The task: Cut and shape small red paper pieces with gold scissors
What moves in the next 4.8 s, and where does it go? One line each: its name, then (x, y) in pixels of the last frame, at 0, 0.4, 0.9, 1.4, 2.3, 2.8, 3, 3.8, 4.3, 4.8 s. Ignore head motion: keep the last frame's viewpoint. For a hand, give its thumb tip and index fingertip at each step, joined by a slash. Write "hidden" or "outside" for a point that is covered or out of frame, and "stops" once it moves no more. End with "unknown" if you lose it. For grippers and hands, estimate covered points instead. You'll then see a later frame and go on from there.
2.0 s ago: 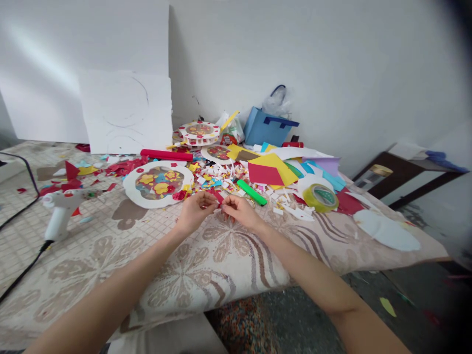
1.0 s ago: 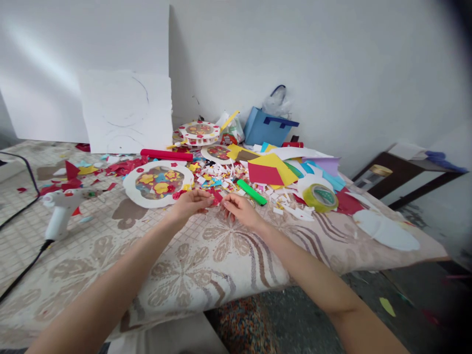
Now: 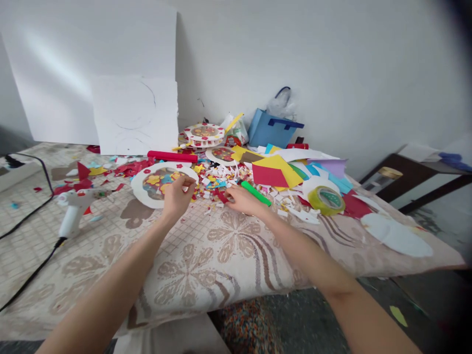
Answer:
left hand: (196, 185)/(196, 183) (214, 197)/(212, 194) (218, 202)/(217, 197) (219, 203)/(218, 199) (220, 205)/(218, 202) (219, 205)/(217, 201) (219, 203)/(217, 201) (219, 201)/(213, 197) stops
right hand: (229, 203)/(227, 201) (230, 199)/(226, 200) (226, 194)/(223, 191) (223, 196)/(225, 193) (224, 195)/(226, 192) (224, 196)/(225, 192) (225, 195)/(225, 192) (222, 195)/(224, 198) stops

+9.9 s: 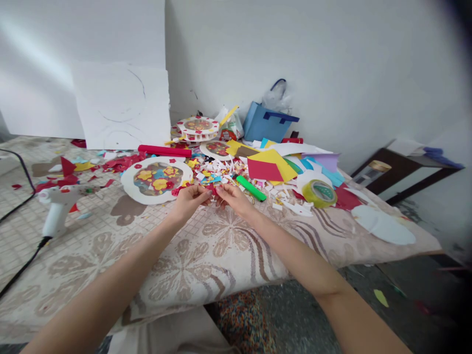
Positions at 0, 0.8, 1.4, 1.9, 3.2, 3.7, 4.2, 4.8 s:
small red paper strip: (213, 191) (213, 192) (213, 190) (213, 190) (214, 194) (210, 186) (202, 179) (204, 181)
gold scissors: (222, 203) (222, 203) (237, 197) (236, 188) (230, 188) (226, 189) (218, 199) (215, 200)
left hand: (214, 193)/(209, 197) (214, 194)/(209, 199) (211, 190)/(207, 197) (212, 191)/(208, 197) (212, 192)/(209, 197) (206, 186)/(203, 191) (198, 180)/(196, 185) (200, 182)/(196, 187)
right hand: (216, 189)/(216, 196) (213, 195)/(217, 199) (239, 195)/(239, 193) (240, 197)/(238, 188) (218, 190)/(223, 195) (223, 183)/(221, 197) (213, 197)/(219, 208) (210, 203)/(217, 212)

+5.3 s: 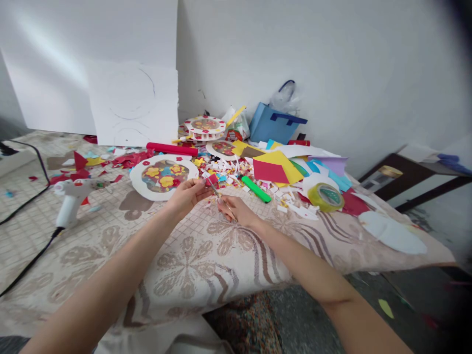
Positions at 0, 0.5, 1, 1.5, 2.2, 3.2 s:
small red paper strip: (212, 180) (212, 181) (212, 181) (212, 181) (218, 195) (224, 193)
left hand: (207, 181)/(204, 186) (207, 181)/(203, 186) (206, 181)/(202, 185) (207, 181)/(203, 185) (219, 194)/(216, 197) outside
right hand: (216, 201)/(222, 211) (216, 201)/(222, 210) (215, 203)/(223, 210) (214, 202)/(222, 211) (219, 198)/(218, 197) (223, 194)/(227, 200)

